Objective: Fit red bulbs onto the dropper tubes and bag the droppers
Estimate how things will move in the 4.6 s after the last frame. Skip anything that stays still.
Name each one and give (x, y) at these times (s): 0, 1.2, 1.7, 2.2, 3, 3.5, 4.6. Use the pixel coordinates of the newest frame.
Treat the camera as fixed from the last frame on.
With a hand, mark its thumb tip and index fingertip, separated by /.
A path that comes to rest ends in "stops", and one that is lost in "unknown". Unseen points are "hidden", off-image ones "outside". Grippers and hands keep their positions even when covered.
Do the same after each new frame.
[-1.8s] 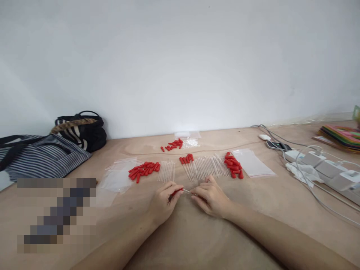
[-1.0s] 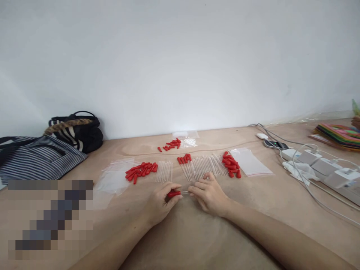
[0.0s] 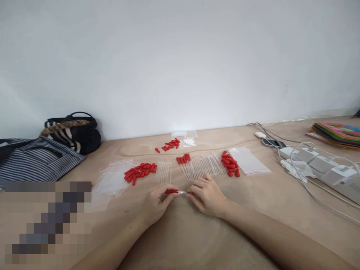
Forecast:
red rubber bulb: (172, 191) (176, 161) stops
clear dropper tube: (184, 194) hidden hidden (180, 173) stops
red rubber bulb: hidden (155, 152) (167, 186) (172, 189) (171, 187) (172, 191) (171, 193)
clear dropper tube: hidden hidden (178, 160) (188, 182) (184, 186) (185, 191) (185, 191)
left hand: (175, 192)/(177, 190) (155, 155)/(156, 155) (168, 188)/(171, 187) (175, 191)/(177, 189) (175, 189)/(177, 188) (176, 193)/(177, 190) (179, 195)/(178, 190)
right hand: (189, 195)/(190, 196) (173, 173)/(174, 172) (181, 166)/(181, 166) (198, 181)/(193, 183) (189, 191)/(184, 189) (190, 195)/(185, 193) (189, 191)/(184, 193)

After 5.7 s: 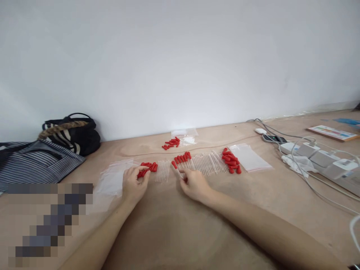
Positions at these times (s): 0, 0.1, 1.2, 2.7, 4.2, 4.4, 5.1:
red rubber bulb: hidden hidden (153, 184) (180, 190) (177, 193) stops
clear dropper tube: hidden hidden hidden (196, 185) (189, 191) stops
left hand: (149, 171)/(149, 170) (147, 171)/(147, 170) (154, 181)/(151, 181) (181, 192)/(184, 189) (182, 192)/(184, 193) (182, 193)/(185, 194) (184, 194)/(185, 194)
right hand: (183, 181)/(178, 173) (178, 177)/(176, 168) (167, 174)/(168, 169) (200, 189)/(202, 184) (194, 190)/(191, 192) (194, 191)/(191, 194) (192, 193)/(189, 194)

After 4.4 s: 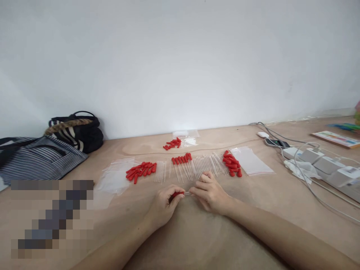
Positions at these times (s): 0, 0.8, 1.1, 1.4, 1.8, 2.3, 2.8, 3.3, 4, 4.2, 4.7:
red rubber bulb: (178, 194) (178, 194) (177, 194) (175, 185) (180, 158) (173, 160) stops
clear dropper tube: (188, 193) (188, 193) (187, 193) (187, 190) hidden hidden hidden hidden (177, 173) stops
red rubber bulb: hidden hidden hidden hidden hidden hidden hidden (155, 163) (175, 194) (175, 192) (178, 189)
left hand: (181, 193)/(184, 195) (184, 194)/(185, 195) (183, 194)/(183, 194) (180, 188)/(179, 181) (149, 167)/(148, 168) (154, 168)/(152, 167) (156, 166)/(153, 171) (158, 164)/(157, 168) (179, 195)/(181, 198) (178, 193)/(180, 195) (182, 191)/(182, 188)
right hand: (193, 192)/(191, 195) (191, 194)/(188, 195) (191, 193)/(187, 195) (188, 191)/(189, 194) (183, 165)/(183, 167) (171, 168)/(173, 167) (168, 167)/(169, 166) (170, 166)/(174, 169) (198, 197)/(200, 191) (195, 192)/(198, 192) (196, 189)/(195, 191)

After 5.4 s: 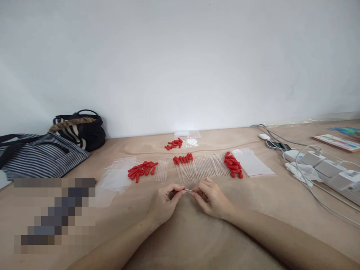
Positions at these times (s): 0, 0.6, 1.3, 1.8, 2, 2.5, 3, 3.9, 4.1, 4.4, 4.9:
red rubber bulb: (178, 192) (179, 194) (176, 170) (175, 160) stops
clear dropper tube: (191, 191) (190, 194) (186, 174) (179, 171) (176, 173) stops
red rubber bulb: hidden hidden hidden hidden hidden hidden (161, 182) (179, 190) stops
left hand: (182, 191)/(184, 193) (184, 198)/(185, 195) (166, 180)/(164, 171) (145, 168)/(145, 167) (146, 167)/(146, 167) (153, 168)/(150, 170) (160, 184)/(162, 182) (180, 190)/(183, 193) stops
right hand: (194, 194)/(195, 198) (192, 195)/(193, 198) (187, 175)/(187, 179) (180, 168)/(179, 169) (178, 169)/(180, 164) (159, 172)/(163, 168) unknown

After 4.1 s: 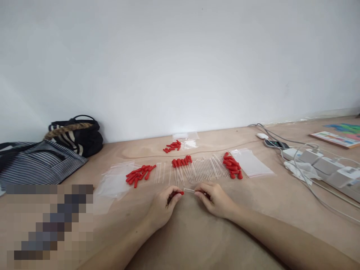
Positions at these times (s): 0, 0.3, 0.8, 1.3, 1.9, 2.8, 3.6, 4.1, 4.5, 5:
red rubber bulb: (179, 194) (178, 193) (178, 195) (177, 195) (176, 198) (173, 195) (174, 163) stops
clear dropper tube: (191, 191) (190, 192) (189, 193) (189, 193) (188, 196) (184, 196) hidden hidden (176, 176) (176, 176)
clear dropper tube: hidden hidden hidden hidden hidden hidden hidden hidden (196, 187) (200, 195)
left hand: (179, 194)/(182, 196) (180, 194)/(182, 196) (179, 194)/(181, 197) (179, 194)/(182, 196) (182, 197)/(182, 197) (178, 194)/(180, 191) (151, 174)/(147, 174) (149, 173)/(145, 175) (174, 192)/(174, 193) (184, 197)/(185, 200)
right hand: (197, 194)/(195, 197) (197, 195)/(195, 198) (195, 196)/(193, 199) (194, 194)/(191, 197) (192, 195)/(189, 198) (188, 195)/(188, 198) (173, 172)/(177, 172) (165, 172)/(165, 171) (205, 189)/(204, 191) (204, 194)/(207, 193)

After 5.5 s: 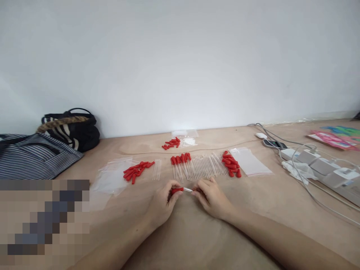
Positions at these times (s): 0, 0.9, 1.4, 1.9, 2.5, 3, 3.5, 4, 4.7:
red rubber bulb: (177, 190) (179, 198) (177, 194) (176, 191) (174, 184) (170, 171) (167, 161) stops
clear dropper tube: (190, 191) (189, 198) (189, 194) (188, 193) (186, 191) (175, 182) (167, 174) (168, 171) hidden
red rubber bulb: hidden hidden hidden hidden hidden hidden hidden (134, 174) (144, 200)
left hand: (179, 191)/(180, 189) (187, 201)/(188, 200) (185, 198)/(184, 195) (185, 197)/(182, 191) (185, 189)/(179, 186) (175, 165)/(171, 165) (146, 166)/(144, 167) (142, 175)/(139, 174) (144, 203)/(151, 195)
right hand: (194, 192)/(195, 195) (193, 202)/(191, 205) (193, 199)/(190, 199) (193, 196)/(190, 198) (190, 195)/(185, 197) (196, 189)/(192, 192) (198, 190)/(193, 192) (171, 178)/(171, 181) (157, 168)/(162, 168)

